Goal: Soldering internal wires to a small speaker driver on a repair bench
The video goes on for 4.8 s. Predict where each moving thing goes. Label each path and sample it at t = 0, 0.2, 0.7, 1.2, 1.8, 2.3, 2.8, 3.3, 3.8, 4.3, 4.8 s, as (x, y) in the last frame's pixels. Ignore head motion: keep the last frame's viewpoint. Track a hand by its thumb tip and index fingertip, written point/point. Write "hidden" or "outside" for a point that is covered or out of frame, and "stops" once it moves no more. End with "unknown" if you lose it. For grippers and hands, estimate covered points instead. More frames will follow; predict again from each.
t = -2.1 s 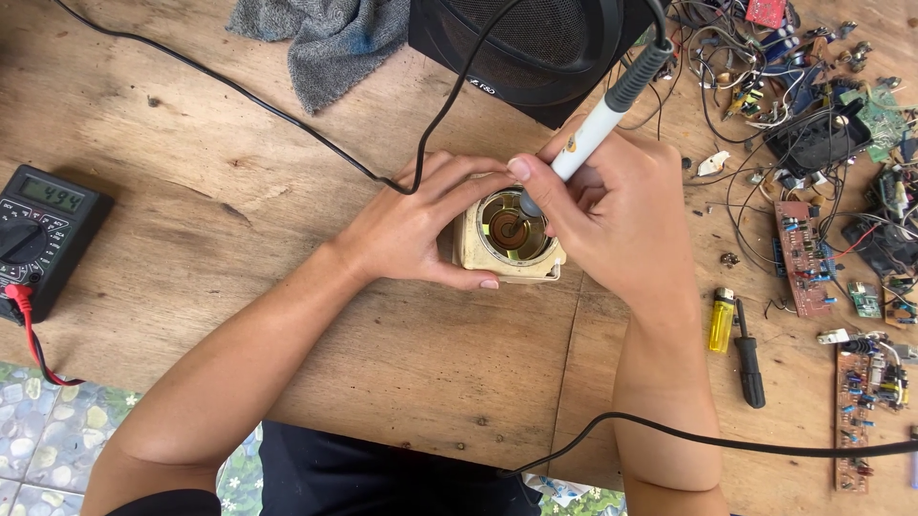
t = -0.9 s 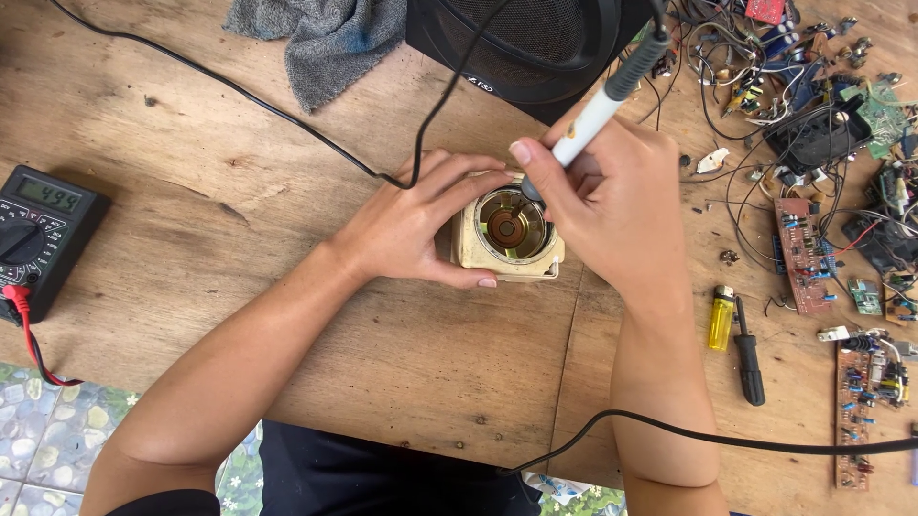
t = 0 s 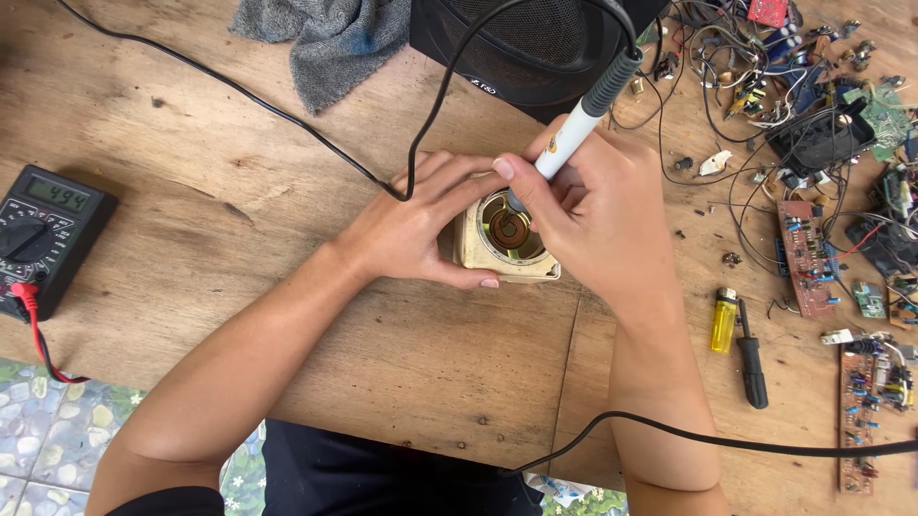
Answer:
white and grey soldering iron: (565, 142) (570, 141) (575, 132) (579, 129) (577, 132) (567, 142) (571, 143) (585, 142) (585, 140) (571, 147) (522, 194)
right hand: (503, 157)/(524, 179) (503, 163)/(526, 181) (519, 150)/(536, 174) (521, 140)/(546, 170) (515, 152)/(533, 174) (511, 162)/(535, 187) (513, 160)/(539, 185) (520, 154)/(538, 174) (522, 154)/(539, 174) (516, 160)/(538, 178) (481, 202)/(525, 197)

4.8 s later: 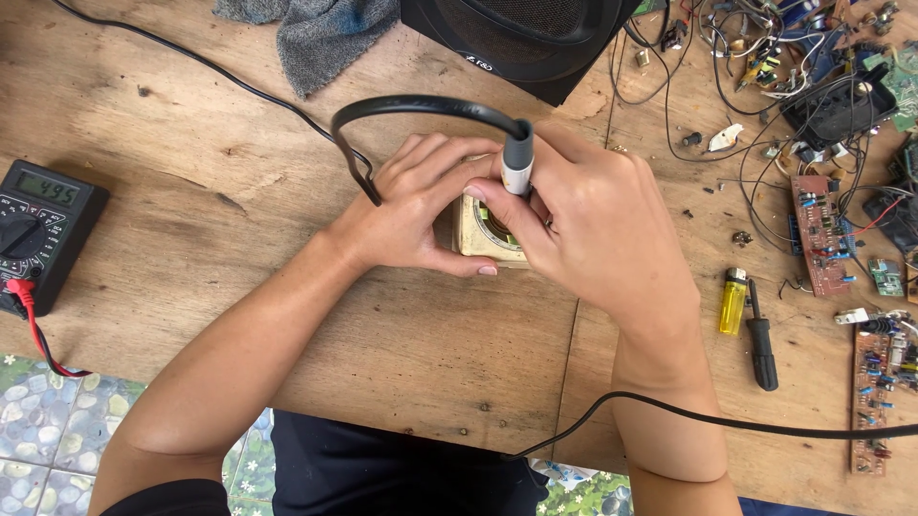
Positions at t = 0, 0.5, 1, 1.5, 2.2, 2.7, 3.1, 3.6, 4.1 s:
white and grey soldering iron: (516, 176) (529, 166) (543, 154) (535, 147) (598, 125) (615, 276) (583, 299) (573, 253) (563, 237)
left hand: (501, 267)/(502, 159) (501, 266)/(503, 155) (497, 267)/(503, 162) (499, 270)/(498, 170) (491, 264)/(513, 169) (498, 264)/(520, 166) stops
right hand: (474, 186)/(521, 179) (490, 179)/(513, 165) (500, 165)/(544, 168) (502, 165)/(535, 170) (541, 157)/(566, 145) (569, 255)/(595, 239) (542, 277)/(572, 256) (542, 245)/(562, 229) (538, 230)/(548, 222)

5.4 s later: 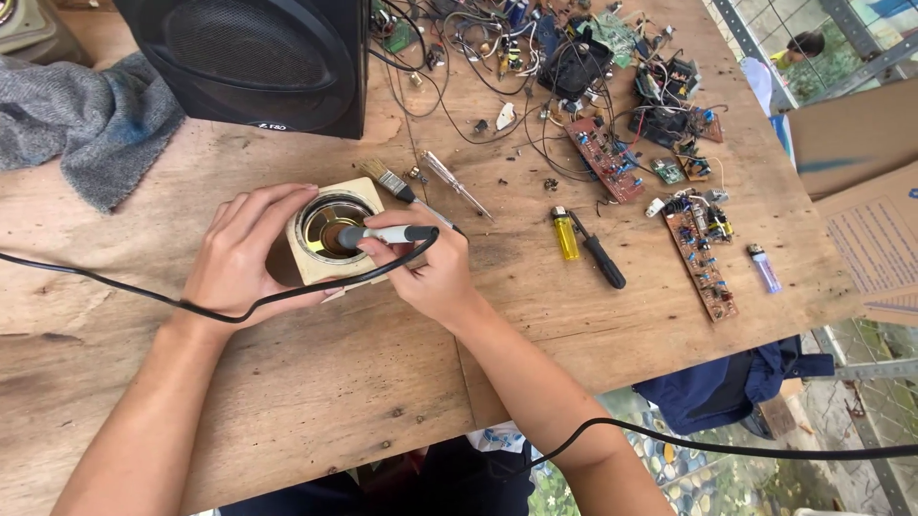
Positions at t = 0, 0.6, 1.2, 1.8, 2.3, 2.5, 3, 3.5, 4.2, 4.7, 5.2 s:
white and grey soldering iron: (387, 235) (409, 227) (410, 232) (388, 276) (380, 280) (389, 277) (385, 272) (397, 270) (397, 272) (416, 264) (407, 263)
small speaker in cream housing: (339, 234) (341, 237) (337, 243) (282, 210) (285, 211) (283, 221) (279, 218) (279, 219) (274, 211) (305, 226) (313, 220)
left hand: (343, 286)/(317, 193) (343, 285)/(314, 198) (354, 299)/(312, 204) (324, 262)/(268, 201) (332, 271)/(256, 193) (333, 280)/(241, 173) (324, 276)/(238, 157) (331, 284)/(234, 152) (325, 276)/(207, 138) (343, 287)/(252, 163) (345, 294)/(271, 155)
right hand: (359, 237)/(366, 230) (416, 238)/(406, 215) (402, 231)/(412, 222) (347, 249)/(340, 249) (337, 254)/(325, 249) (347, 257)/(338, 257) (340, 249)/(328, 250) (354, 250)/(343, 247) (355, 254)/(347, 250) (378, 241)/(371, 234) (368, 243)/(359, 236)

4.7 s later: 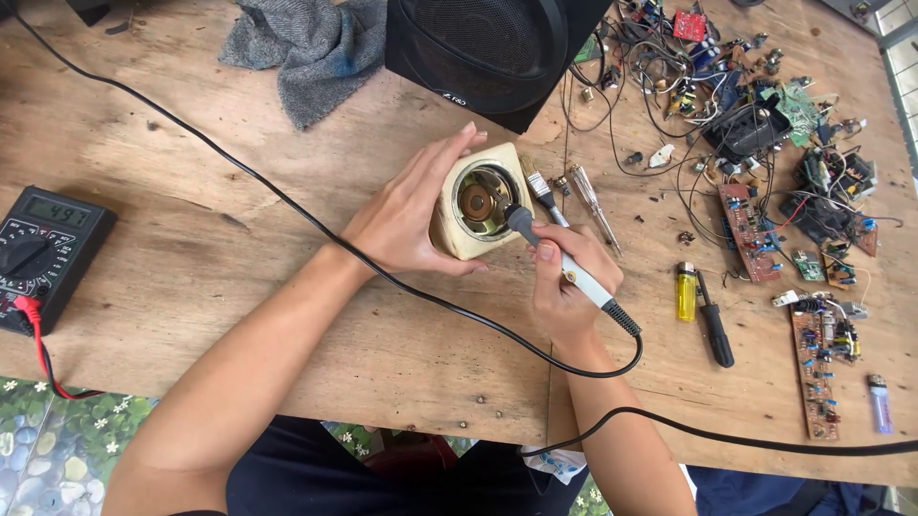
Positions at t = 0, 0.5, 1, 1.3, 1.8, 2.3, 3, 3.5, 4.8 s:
white and grey soldering iron: (575, 274) (567, 270) (577, 273) (600, 275) (577, 273) (567, 272) (548, 256) (543, 255) (538, 225)
small speaker in cream housing: (482, 202) (487, 198) (486, 199) (496, 219) stops
left hand: (485, 269)/(469, 131) (485, 275)/(479, 129) (483, 263)/(472, 122) (490, 289)/(499, 141) (487, 284)/(502, 151) (490, 283)/(505, 154) (490, 285)/(504, 155) stops
right hand: (550, 240)/(538, 230) (541, 239)/(528, 228) (552, 251)/(537, 237) (578, 274)/(555, 247) (554, 272)/(541, 246) (538, 258)/(537, 244) (516, 244)/(531, 234) (512, 244)/(525, 231) (524, 227)/(519, 214)

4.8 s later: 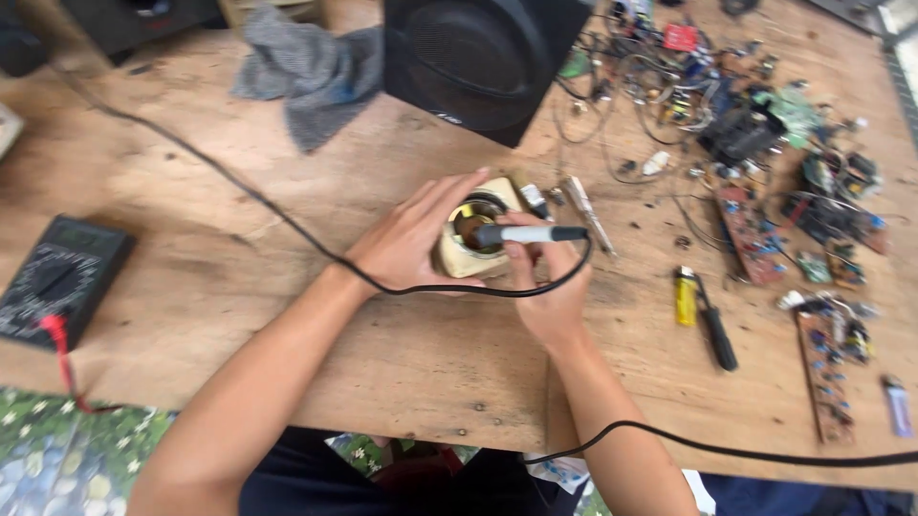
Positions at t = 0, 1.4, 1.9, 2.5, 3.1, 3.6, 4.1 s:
white and grey soldering iron: (524, 234) (531, 245) (533, 242) (507, 206) (530, 229) stops
small speaker in cream housing: (480, 228) (484, 237) (485, 242) (490, 261) (496, 261) (492, 249) (491, 249)
left hand: (481, 294)/(487, 176) (486, 298)/(493, 185) (487, 309)/(496, 186) (491, 307)/(492, 205) (496, 305)/(501, 223) (493, 300)/(488, 202) (489, 308)/(485, 202)
right hand: (511, 236)/(506, 224) (512, 243)/(511, 232) (514, 244)/(522, 236) (484, 226)/(490, 216) (510, 235)/(531, 218) (520, 239)/(519, 219) (518, 255)/(521, 231)

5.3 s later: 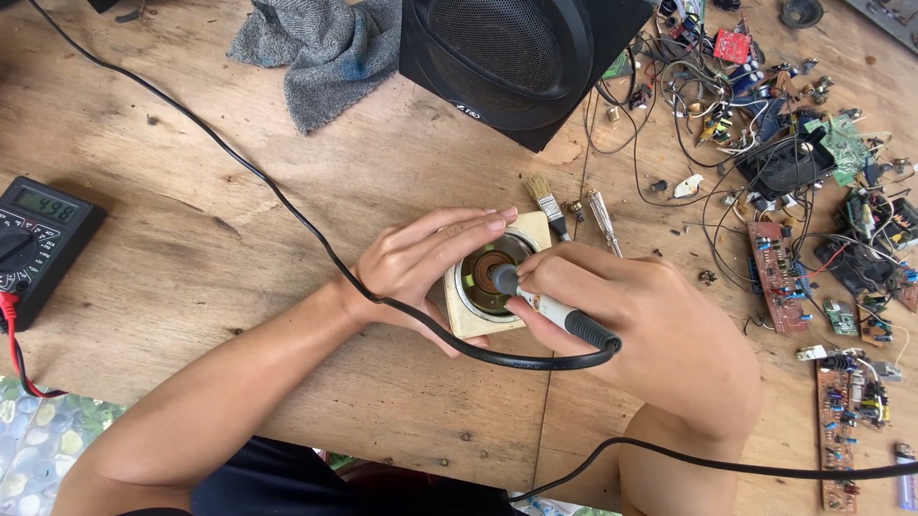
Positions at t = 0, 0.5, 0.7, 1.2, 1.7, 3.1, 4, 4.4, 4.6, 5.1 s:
white and grey soldering iron: (546, 307) (544, 253) (541, 234) (544, 255) (598, 198) (573, 198) (544, 217) (545, 218) (557, 208) (553, 196)
left hand: (485, 356)/(497, 226) (484, 316)/(484, 186) (483, 318)/(485, 185) (483, 334)/(499, 207) (474, 346)/(498, 205) (474, 338)/(498, 208) (478, 336)/(497, 210) (484, 336)/(497, 212) (479, 334)/(491, 208) (482, 341)/(500, 215)
right hand: (521, 301)/(533, 299) (517, 263)/(531, 251) (513, 250)/(518, 240) (502, 270)/(535, 269) (535, 216)/(543, 210) (522, 207)/(550, 212) (483, 245)/(518, 222) (480, 246)/(527, 236) (525, 232)/(498, 213) (516, 220)/(510, 219)

